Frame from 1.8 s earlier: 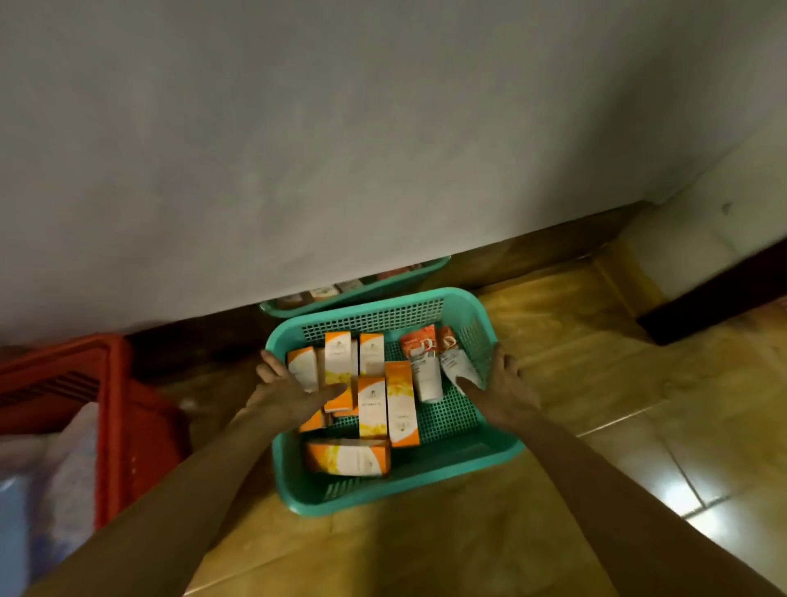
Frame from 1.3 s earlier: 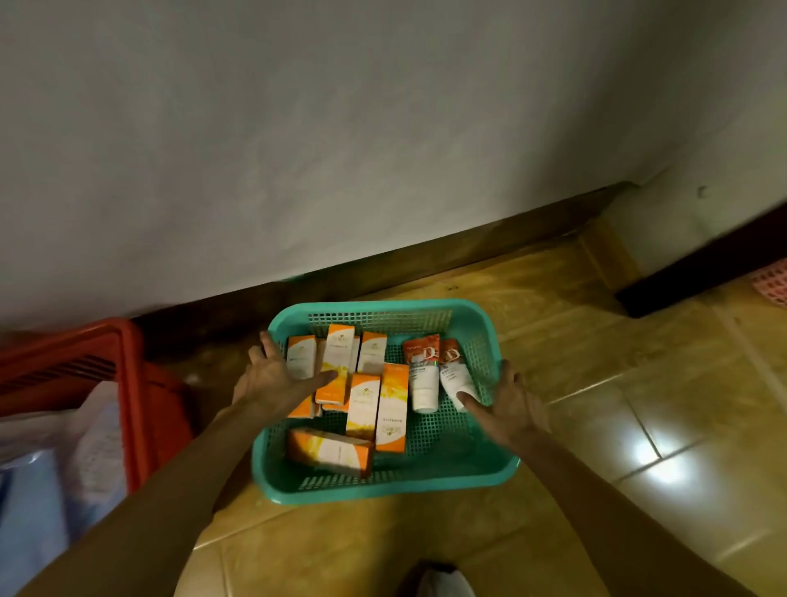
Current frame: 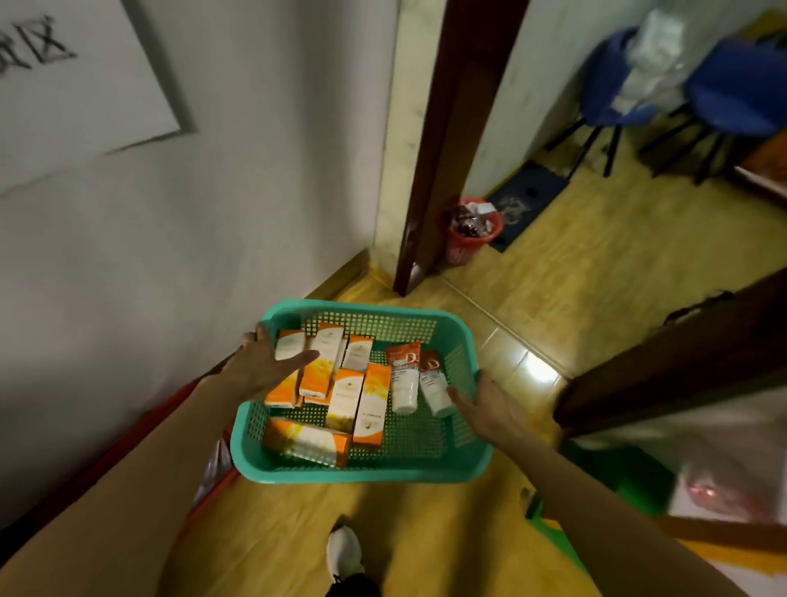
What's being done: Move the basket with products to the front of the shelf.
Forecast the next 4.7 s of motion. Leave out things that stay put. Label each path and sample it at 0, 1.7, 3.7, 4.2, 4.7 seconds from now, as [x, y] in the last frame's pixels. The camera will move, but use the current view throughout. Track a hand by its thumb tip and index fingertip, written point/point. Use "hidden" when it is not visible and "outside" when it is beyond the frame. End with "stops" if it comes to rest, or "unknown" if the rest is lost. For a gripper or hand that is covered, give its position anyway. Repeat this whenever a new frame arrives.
teal plastic basket: [363, 394] hidden outside outside outside
left hand: [317, 353]/[266, 324] outside outside unknown

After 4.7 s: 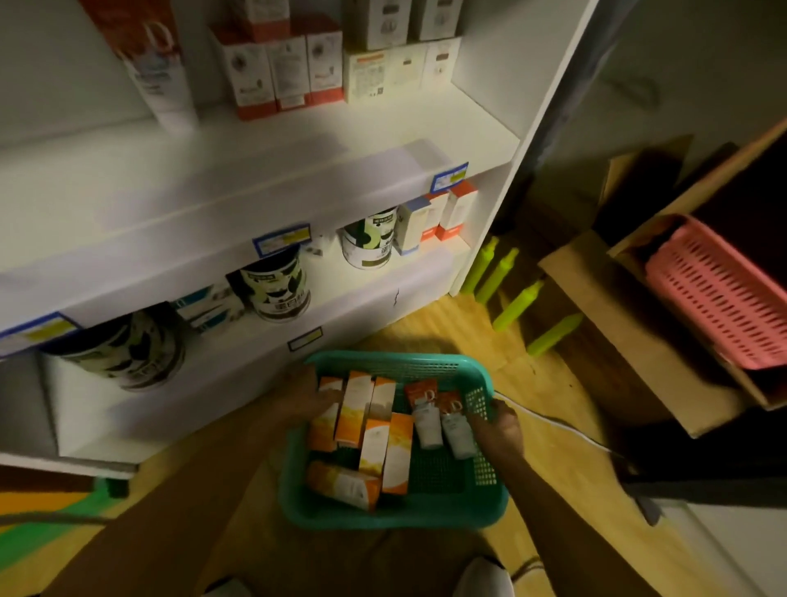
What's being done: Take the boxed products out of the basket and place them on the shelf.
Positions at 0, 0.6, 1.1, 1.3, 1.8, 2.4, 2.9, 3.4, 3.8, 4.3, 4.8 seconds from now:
orange and white box: [374, 447] [374, 447] [372, 452] [376, 454] [378, 390] [298, 293] hidden outside outside outside outside
orange and white box: [397, 453] [397, 453] [400, 452] [405, 456] [406, 405] [384, 292] outside outside outside outside outside
left hand: [339, 395]/[316, 366] [379, 435]/[377, 411] [372, 441]/[369, 421] [378, 445]/[378, 420] [377, 405]/[379, 379] [292, 283]/[273, 236] unknown
right hand: [466, 404]/[480, 405] [390, 451]/[405, 443] [395, 453]/[403, 451] [401, 460]/[415, 448] [403, 420]/[409, 400] [375, 313]/[400, 288] outside unknown

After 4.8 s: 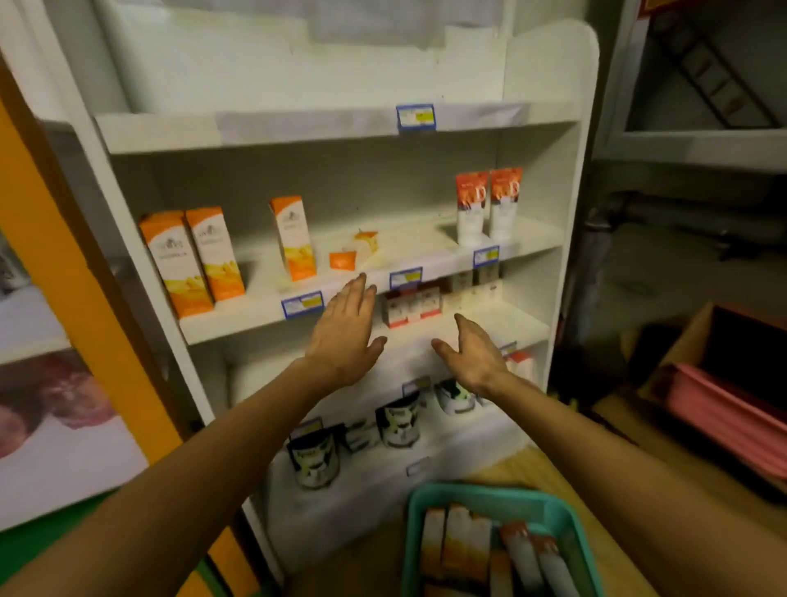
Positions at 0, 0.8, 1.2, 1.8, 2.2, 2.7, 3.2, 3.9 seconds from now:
orange and white box: [456, 537] [456, 537] [456, 537] [464, 534] [466, 531] [443, 466] [404, 361] [310, 236]
orange and white box: [500, 575] [500, 575] [500, 575] [500, 582] [494, 575] [497, 503] [459, 402] [373, 255]
left hand: [386, 335]/[371, 282] [456, 533]/[453, 520] [464, 540]/[453, 511] [466, 544]/[447, 510] [477, 528]/[457, 525] [450, 484]/[435, 460] [412, 393]/[393, 368] [326, 254]/[295, 231]
right hand: [435, 338]/[456, 315] [499, 559]/[511, 553] [496, 582]/[505, 579] [494, 581]/[511, 585] [489, 574]/[499, 579] [490, 499]/[499, 497] [457, 401]/[466, 397] [373, 250]/[383, 239]

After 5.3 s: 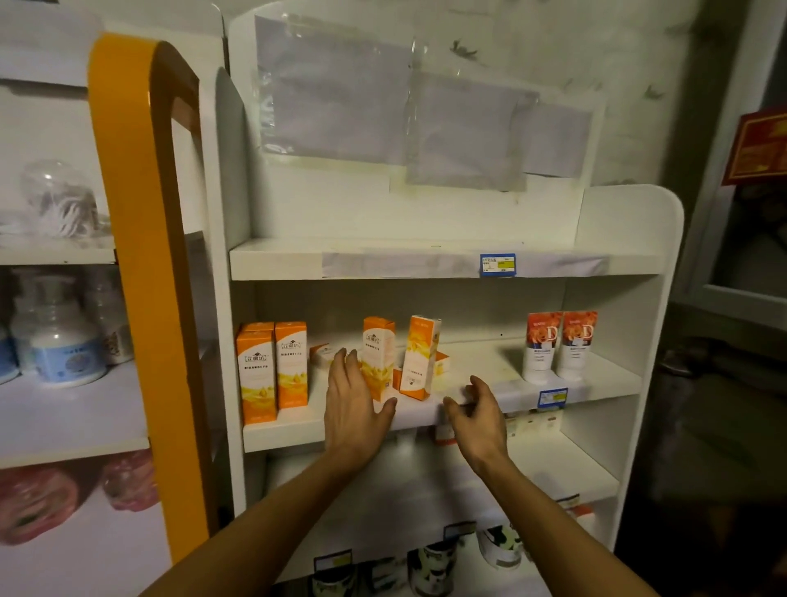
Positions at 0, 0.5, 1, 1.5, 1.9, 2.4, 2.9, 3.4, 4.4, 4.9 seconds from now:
orange and white box: outside outside outside outside outside outside outside outside [394, 453] [356, 358]
orange and white box: outside outside outside outside outside outside outside outside [470, 514] [406, 373]
left hand: [396, 394]/[351, 350] [469, 502]/[447, 432] [487, 531]/[463, 471] outside outside outside outside outside [412, 466]/[391, 428] [367, 361]/[347, 328]
right hand: [447, 399]/[472, 377] [505, 475]/[532, 453] [524, 543]/[544, 521] outside outside outside outside outside [470, 516]/[483, 499] [404, 372]/[419, 351]

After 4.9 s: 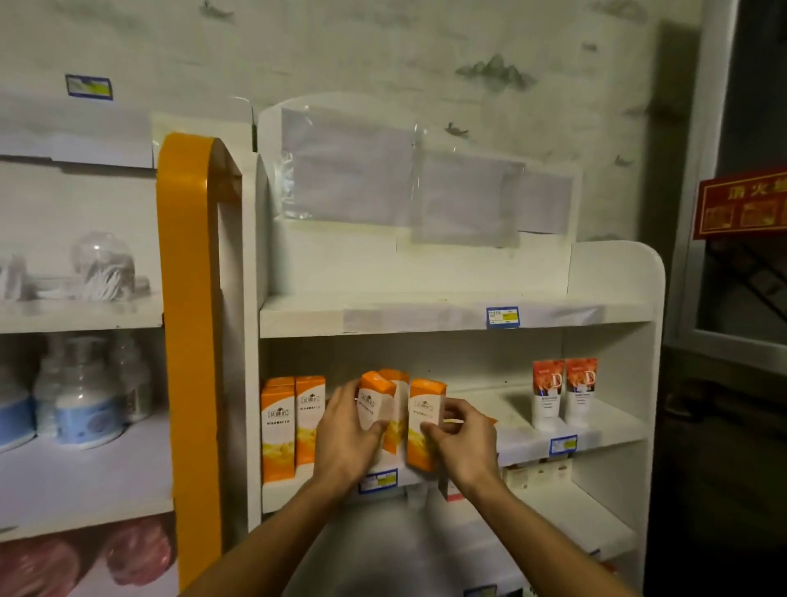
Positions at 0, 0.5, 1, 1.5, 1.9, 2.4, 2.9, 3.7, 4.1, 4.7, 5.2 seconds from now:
orange and white box: [374, 410] [363, 404] [358, 393] stops
orange and white box: [424, 423] [409, 411] [409, 401] stops
orange and white box: hidden hidden hidden outside outside outside outside outside outside outside [387, 565]
orange and white box: outside outside outside outside outside outside outside outside outside outside [471, 568]
left hand: [386, 412]/[366, 380] [373, 411]/[349, 379] [394, 413]/[355, 361] outside/[469, 542] outside outside outside outside outside outside [397, 567]/[376, 532]
right hand: [423, 423]/[436, 402] [411, 416]/[421, 392] [426, 418]/[449, 384] outside/[561, 570] outside outside outside outside outside outside [468, 568]/[489, 546]

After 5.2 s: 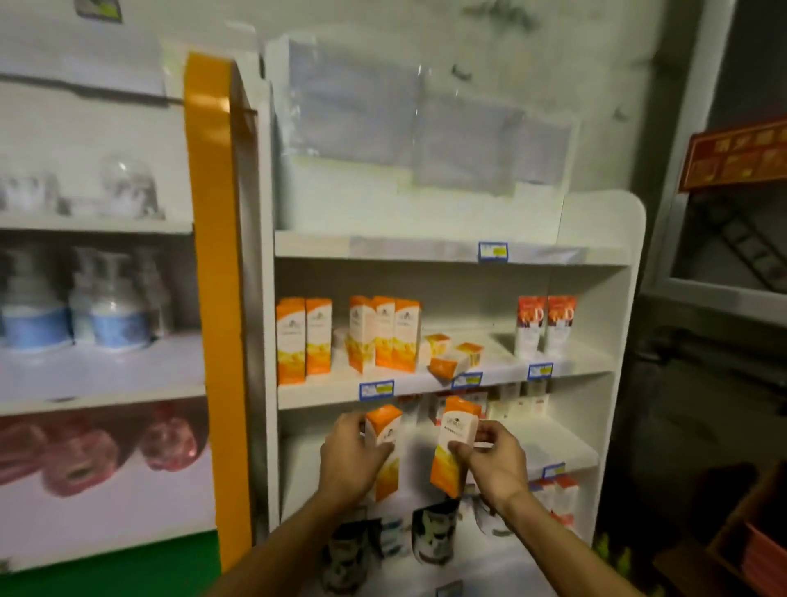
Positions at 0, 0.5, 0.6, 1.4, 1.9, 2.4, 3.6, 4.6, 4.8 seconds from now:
orange and white box: [384, 449] [355, 337] [354, 329] [354, 333] [353, 329] [351, 329] [348, 338] hidden hidden
orange and white box: [454, 446] [412, 346] [407, 337] [383, 337] [379, 332] [378, 334] [384, 337] hidden hidden
left hand: [393, 444]/[376, 420] [364, 323]/[341, 301] [360, 312]/[338, 289] [352, 323]/[336, 293] [350, 323]/[341, 293] [357, 327]/[345, 290] [466, 501]/[464, 452] outside outside
right hand: [451, 446]/[469, 431] [412, 341]/[427, 326] [405, 333]/[422, 319] [380, 335]/[397, 318] [377, 338]/[394, 318] [381, 339]/[397, 325] [502, 500]/[516, 467] outside outside

